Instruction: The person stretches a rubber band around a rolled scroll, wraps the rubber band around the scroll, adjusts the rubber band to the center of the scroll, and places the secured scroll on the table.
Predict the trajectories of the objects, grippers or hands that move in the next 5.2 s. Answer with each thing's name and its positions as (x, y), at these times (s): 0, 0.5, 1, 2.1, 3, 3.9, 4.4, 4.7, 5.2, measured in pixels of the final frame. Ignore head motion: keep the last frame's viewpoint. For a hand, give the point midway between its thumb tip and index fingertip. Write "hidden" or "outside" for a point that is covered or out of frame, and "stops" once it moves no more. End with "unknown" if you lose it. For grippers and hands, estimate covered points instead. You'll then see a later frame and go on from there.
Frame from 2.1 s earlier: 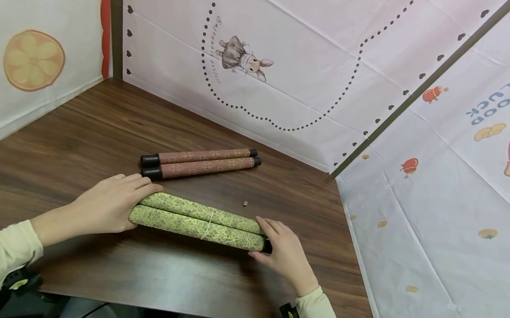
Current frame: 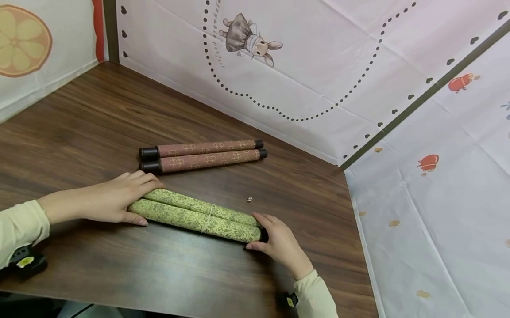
green patterned scroll: (192, 216) (189, 231) stops
thin pale rubber band: (249, 199) (249, 202) (249, 200) (199, 207) (206, 213) (220, 211) (212, 203) (207, 208) (205, 211)
left hand: (151, 204) (143, 207) (132, 220) (180, 210) (171, 219) (169, 218) (165, 207) (178, 217) (191, 212)
right hand: (240, 227) (240, 201) (238, 198) (206, 220) (214, 214) (229, 205) (235, 197) (212, 202) (195, 211)

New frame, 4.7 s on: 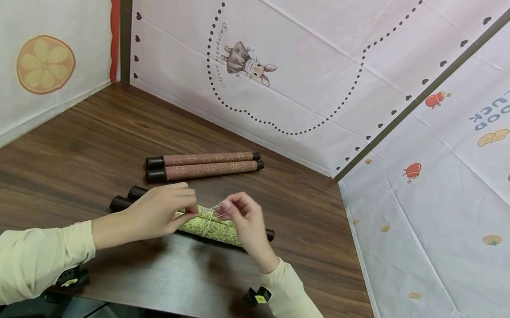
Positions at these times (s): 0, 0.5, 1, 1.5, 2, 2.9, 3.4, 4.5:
thin pale rubber band: (210, 208) (208, 211) (210, 226) (204, 223) (205, 228) (204, 224) (179, 254) (213, 239)
left hand: (184, 216) (196, 212) (181, 216) (186, 213) (188, 271) (181, 252) (179, 238) (191, 163)
right hand: (215, 202) (199, 210) (211, 224) (197, 228) (192, 234) (190, 233) (164, 263) (196, 242)

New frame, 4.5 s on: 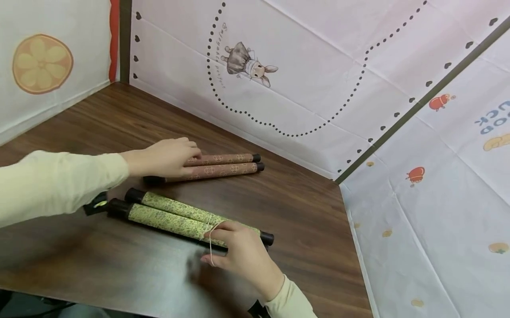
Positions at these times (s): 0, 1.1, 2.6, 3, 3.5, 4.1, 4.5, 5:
reddish-brown patterned scroll: (206, 166) (198, 158) (175, 202) (173, 203) (171, 201) (168, 200) (161, 203) (161, 204)
thin pale rubber band: (211, 243) (240, 224) (255, 222) (245, 231) (242, 228) (238, 232) (236, 238) (234, 240)
left hand: (189, 165) (188, 161) (155, 196) (156, 198) (152, 196) (154, 198) (149, 197) (149, 197)
right hand: (194, 246) (225, 225) (244, 204) (244, 209) (247, 218) (231, 229) (242, 220) (237, 220)

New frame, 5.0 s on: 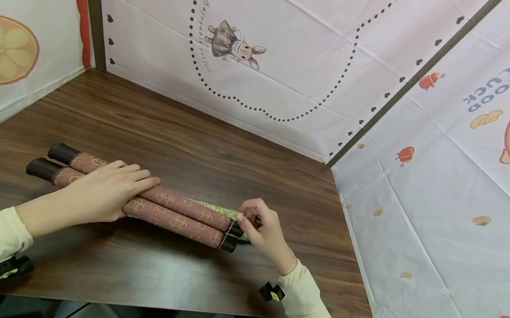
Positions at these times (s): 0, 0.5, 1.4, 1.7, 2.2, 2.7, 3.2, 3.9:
reddish-brown patterned scroll: (149, 200) (149, 204) (149, 199) (146, 195) (141, 193) (144, 200) (142, 198) (151, 218)
thin pale rubber band: (228, 232) (227, 240) (231, 217) (234, 216) (245, 213) (240, 231) (235, 229) (235, 255)
left hand: (136, 193) (137, 197) (139, 194) (136, 192) (132, 188) (135, 195) (131, 194) (137, 210)
right hand: (229, 212) (234, 225) (210, 213) (214, 209) (236, 201) (227, 211) (232, 222) (229, 217)

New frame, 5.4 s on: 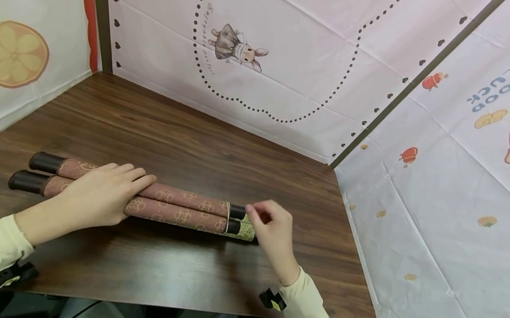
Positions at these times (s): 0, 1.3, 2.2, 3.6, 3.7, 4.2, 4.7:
reddish-brown patterned scroll: (142, 198) (151, 196) (163, 212) (174, 209) (181, 213) (174, 209) (175, 210)
thin pale rubber band: (228, 217) (232, 200) (228, 235) (241, 225) (236, 231) (232, 224) (233, 225)
left hand: (133, 193) (143, 193) (158, 208) (142, 200) (145, 203) (141, 201) (141, 202)
right hand: (237, 206) (214, 227) (202, 223) (221, 223) (214, 224) (223, 224) (219, 224)

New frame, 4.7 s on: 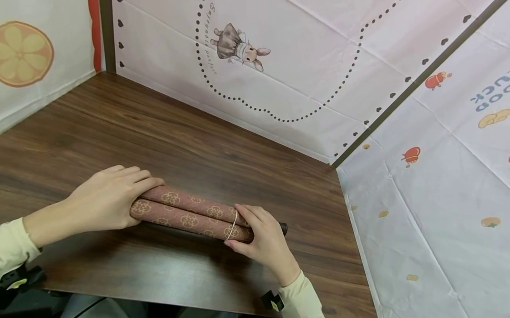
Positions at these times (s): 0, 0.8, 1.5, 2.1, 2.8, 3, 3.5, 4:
reddish-brown patterned scroll: (177, 208) (181, 211) (182, 211) (183, 212) (191, 191) (195, 189) (200, 186) (202, 187)
thin pale rubber band: (234, 223) (227, 223) (219, 221) (219, 223) (208, 196) (210, 192) stops
left hand: (144, 200) (147, 202) (148, 203) (149, 204) (141, 182) (147, 179) (162, 176) (167, 174)
right hand: (221, 223) (218, 223) (212, 222) (208, 221) (248, 206) (248, 203) stops

